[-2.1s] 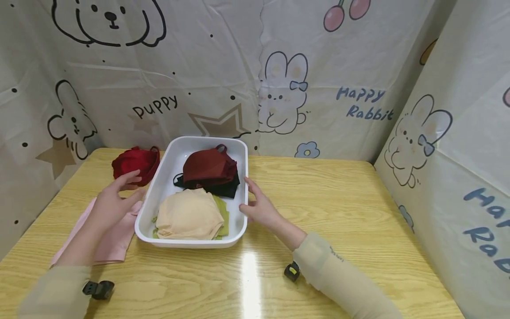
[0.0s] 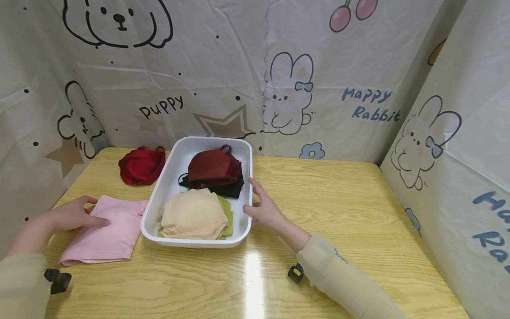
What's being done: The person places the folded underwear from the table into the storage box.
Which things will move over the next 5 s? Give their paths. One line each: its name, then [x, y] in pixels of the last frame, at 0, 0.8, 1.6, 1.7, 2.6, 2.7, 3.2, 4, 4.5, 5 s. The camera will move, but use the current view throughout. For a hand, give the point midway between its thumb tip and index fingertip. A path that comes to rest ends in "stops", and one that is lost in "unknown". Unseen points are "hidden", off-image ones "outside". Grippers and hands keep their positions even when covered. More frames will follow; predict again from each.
folded pink underwear: [107, 229] [107, 229] [107, 223] [107, 222] [105, 211] [105, 210] [103, 196] [114, 177] [136, 174] [151, 177]
left hand: [106, 211] [106, 213] [103, 197] [105, 193] [107, 190] [106, 188] [102, 176] [107, 159] [125, 159] [138, 161]

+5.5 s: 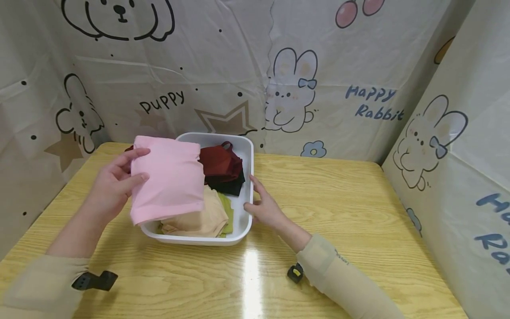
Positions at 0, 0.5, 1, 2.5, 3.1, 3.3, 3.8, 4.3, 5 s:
folded pink underwear: [167, 180] [184, 190] [192, 197] [195, 202] stops
left hand: [153, 165] [172, 172] [183, 178] [189, 187] [185, 187] [184, 185] [184, 175] [178, 162] [165, 144]

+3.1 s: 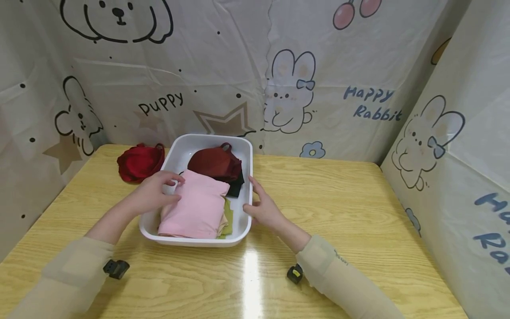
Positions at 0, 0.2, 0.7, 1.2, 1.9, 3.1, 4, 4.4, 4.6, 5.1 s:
left hand: [184, 189] [183, 186] [183, 176] [177, 163] [164, 145] [147, 146] [146, 159] stops

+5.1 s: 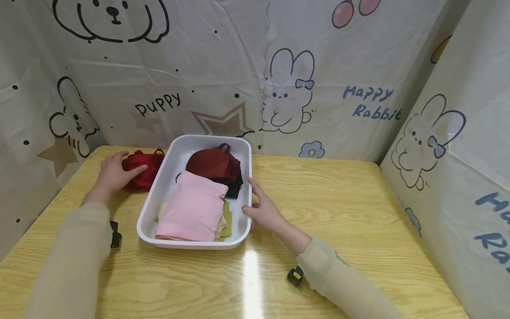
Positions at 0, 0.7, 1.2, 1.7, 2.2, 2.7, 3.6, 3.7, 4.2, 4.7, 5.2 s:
folded bright red bra: [143, 170] [142, 171] [140, 169] [140, 169] [138, 169] [133, 163] [128, 145] [129, 144] [140, 141] [160, 145] [183, 150]
left hand: [140, 159] [137, 161] [137, 156] [138, 156] [137, 157] [130, 152] [123, 134] [123, 132] [134, 129] [154, 131] [177, 136]

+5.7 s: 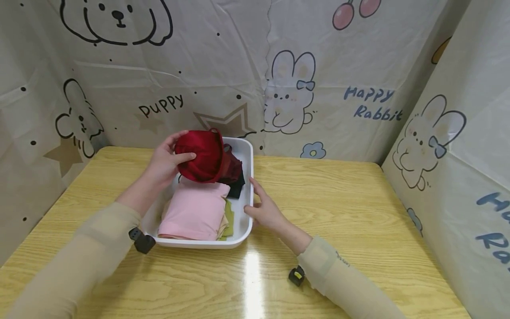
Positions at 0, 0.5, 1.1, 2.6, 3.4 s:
folded bright red bra: [198, 156] [206, 154] [212, 156] stops
left hand: [195, 143] [203, 141] [211, 143] [202, 150] [194, 136]
right hand: [248, 192] [247, 192] [248, 192] [248, 192] [256, 183]

